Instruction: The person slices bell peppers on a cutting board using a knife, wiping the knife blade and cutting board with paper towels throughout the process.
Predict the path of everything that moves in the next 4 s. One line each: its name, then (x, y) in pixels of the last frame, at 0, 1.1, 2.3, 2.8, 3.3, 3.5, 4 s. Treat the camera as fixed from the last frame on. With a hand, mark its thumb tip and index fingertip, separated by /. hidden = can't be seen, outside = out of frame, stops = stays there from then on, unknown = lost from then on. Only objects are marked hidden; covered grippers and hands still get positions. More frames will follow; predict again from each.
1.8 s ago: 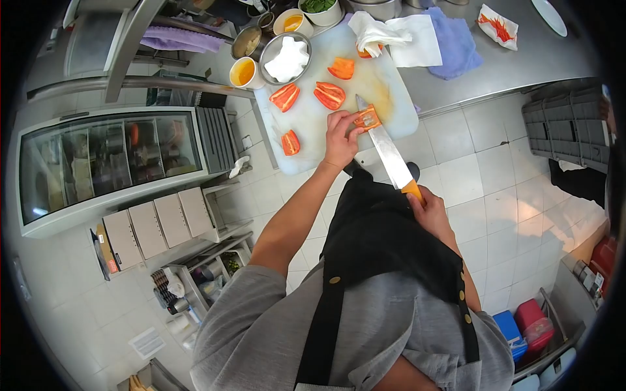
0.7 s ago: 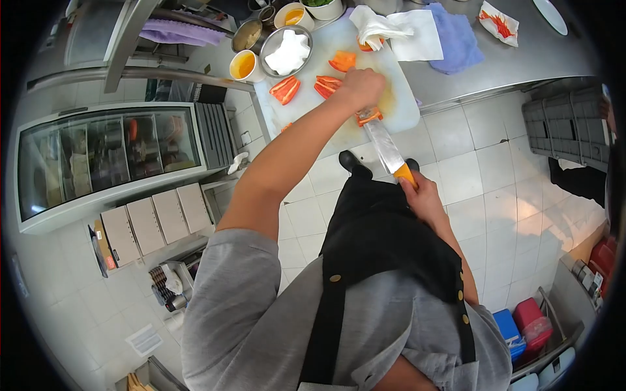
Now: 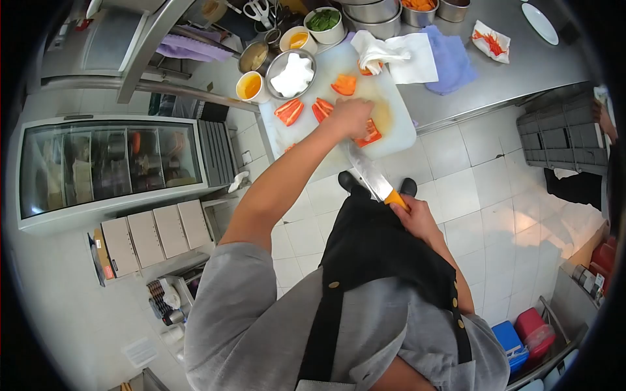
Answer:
chef's knife with yellow handle: (378, 183) (441, 196) (418, 176) (413, 172) (412, 177) stops
crumpled white paper towel: (377, 51) (390, 47) (380, 53) stops
left hand: (359, 130)/(362, 121) (381, 65)/(377, 40) (369, 141)/(368, 133) (368, 142)/(367, 134) (364, 142)/(363, 137) (363, 135)/(360, 132) (373, 125)/(372, 111)
right hand: (393, 204)/(396, 200) (448, 232)/(448, 224) (437, 207)/(435, 202) (433, 200)/(432, 193) (434, 206)/(433, 201) stops

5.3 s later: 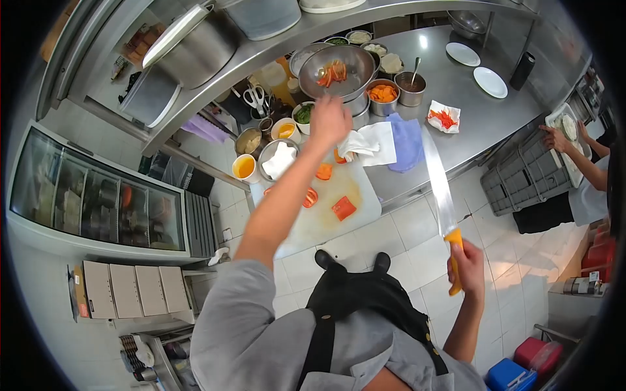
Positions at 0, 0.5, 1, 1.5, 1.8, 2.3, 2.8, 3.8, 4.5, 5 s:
chef's knife with yellow handle: (444, 207) (449, 230) (411, 229) (407, 215) (374, 216) (422, 241) (420, 238) (386, 219) (420, 227) (417, 227)
crumpled white paper towel: (357, 145) (350, 204) (349, 183) (293, 165) (340, 166) (339, 158) (322, 147) (370, 192) (342, 190) (323, 183)
left hand: (345, 116)/(339, 100) (341, 203)/(337, 194) (340, 184)/(335, 183) (294, 168)/(299, 169) (332, 167)/(330, 163) (338, 157)/(333, 151) (321, 147)/(318, 143) (360, 182)/(357, 182) (346, 190)/(339, 170) (317, 174)/(311, 163)
right hand: (453, 243)/(447, 248) (452, 260)/(447, 261) (423, 256)/(420, 258) (412, 253)/(417, 245) (392, 256)/(395, 244) (423, 277)/(429, 268) (422, 274)/(428, 265) (387, 234)/(395, 225) (416, 260)/(421, 255) (416, 260)/(421, 254)

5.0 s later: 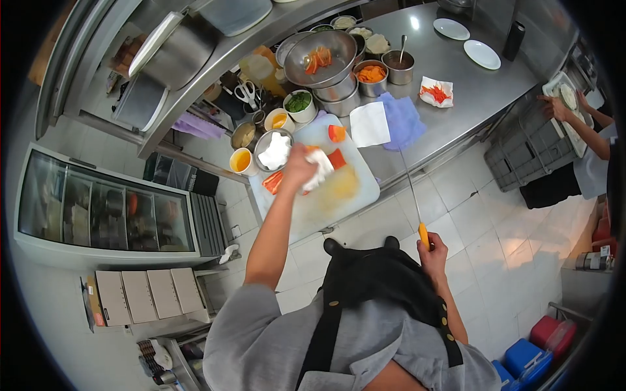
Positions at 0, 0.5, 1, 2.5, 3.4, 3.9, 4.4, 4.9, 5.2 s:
chef's knife with yellow handle: (418, 205) (411, 202) (388, 196) (362, 214) (356, 219) (354, 219) stops
crumpled white paper towel: (318, 168) (319, 142) (291, 164) (367, 132) stops
small red bell pepper wedge: hidden hidden hidden (319, 203) (331, 199) stops
left hand: (311, 160)/(304, 150) (319, 137)/(316, 134) (285, 161)/(280, 157) (323, 209)/(322, 198) (331, 208)/(326, 193) unknown
right hand: (419, 240)/(424, 233) (417, 238)/(421, 232) (402, 229)/(403, 223) (385, 240)/(387, 236) (375, 242)/(371, 240) (371, 240)/(369, 239) stops

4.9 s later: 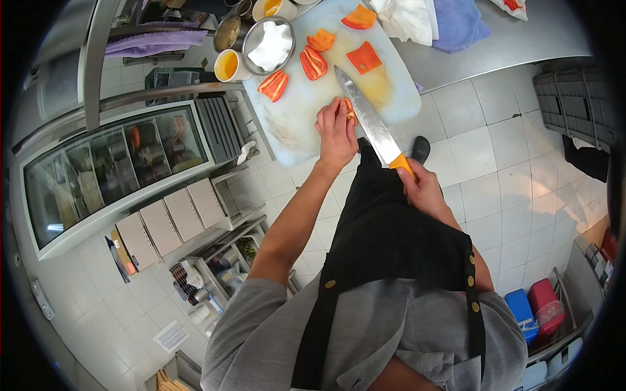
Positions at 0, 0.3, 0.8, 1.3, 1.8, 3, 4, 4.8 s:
chef's knife with yellow handle: (379, 134) (378, 132) (378, 133) (378, 134) (375, 131) (378, 141) (379, 156) (365, 145)
small red bell pepper wedge: (348, 109) (348, 109) (344, 112) (342, 114) (343, 113) (336, 120) (328, 125) (325, 126)
left hand: (351, 123)/(344, 102) (351, 124)/(343, 102) (352, 124)/(352, 113) (352, 125)/(350, 112) (352, 125)/(348, 110) (341, 125)/(341, 110) (336, 127)/(335, 113) (334, 126)/(333, 113)
right hand: (400, 170)/(399, 163) (398, 170)/(398, 166) (397, 169)/(397, 165) (395, 168)/(394, 165) (390, 166)/(392, 163) (396, 176)/(399, 169) (397, 190)/(399, 181) (378, 179)/(380, 173)

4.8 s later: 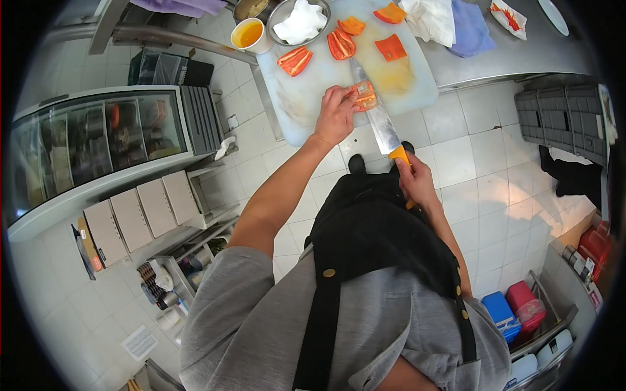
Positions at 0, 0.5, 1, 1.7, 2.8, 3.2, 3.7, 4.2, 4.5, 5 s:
chef's knife with yellow handle: (384, 128) (383, 134) (379, 135) (383, 143) (482, 105) (498, 159) (480, 110) (453, 112) (462, 101) (423, 78)
crumpled white paper towel: (428, 20) (428, 20) (428, 20) (428, 20) (428, 20) (427, 9) (345, 94) (368, 100) (348, 61) (314, 8)
small red bell pepper wedge: (363, 97) (362, 97) (364, 98) (363, 101) (363, 101) (366, 99) (369, 96) (363, 86) (371, 52) (371, 52)
thin slice of pepper pith: (364, 96) (364, 96) (364, 95) (364, 97) outside outside hidden hidden hidden hidden
left hand: (355, 107)/(358, 93) (356, 107)/(354, 96) (354, 107)/(353, 99) (372, 88)/(371, 79) outside (437, 19)/(434, 6) (361, 90)/(362, 85) (391, 99)/(386, 92) (355, 54)/(354, 52) (310, 2)/outside
right hand: (397, 161)/(396, 157) (398, 167)/(399, 162) (393, 168)/(392, 165) (399, 177)/(401, 171) (490, 155)/(486, 141) (494, 194)/(491, 186) (493, 141)/(486, 132) (468, 152)/(463, 141) (472, 148)/(476, 138) (439, 133)/(448, 117)

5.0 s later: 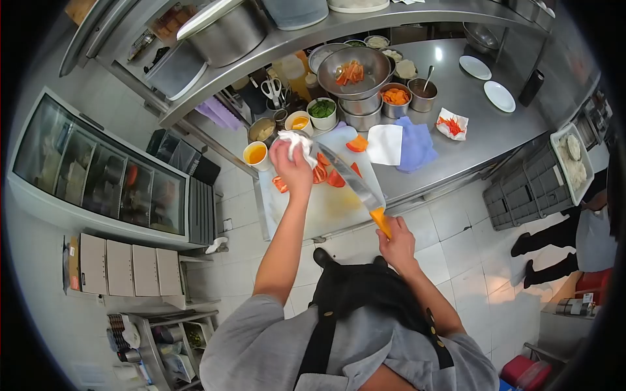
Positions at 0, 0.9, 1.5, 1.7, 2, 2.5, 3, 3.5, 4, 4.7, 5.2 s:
chef's knife with yellow handle: (366, 194) (448, 194) (445, 204) (455, 213) (430, 226) (364, 236) (351, 219) (355, 228) (350, 227) (350, 227) (348, 222)
crumpled white paper towel: (297, 147) (356, 51) (410, 142) (383, 136) (381, 145) stops
ribbed red bell pepper wedge: (280, 184) (280, 184) (280, 184) (280, 184) (285, 179) (306, 198) (316, 211) (315, 209) (316, 206) (319, 207) (322, 208)
left hand: (294, 144)/(290, 141) (361, 54)/(358, 48) (405, 148)/(412, 143) (403, 155)/(404, 141) (293, 190)/(287, 181) (304, 193)/(301, 187) (305, 209)/(308, 204) (319, 214)/(311, 203) (321, 213)/(315, 197) (322, 219)/(320, 198) (323, 214)/(321, 195)
right hand: (379, 231)/(385, 219) (445, 237)/(458, 226) (449, 235)/(441, 238) (456, 243)/(450, 248) (428, 263)/(430, 258) (383, 267)/(385, 261) (368, 243)/(371, 235) (371, 255)/(372, 247) (368, 253)/(366, 250) (367, 254)/(366, 247) (364, 246)/(362, 241)

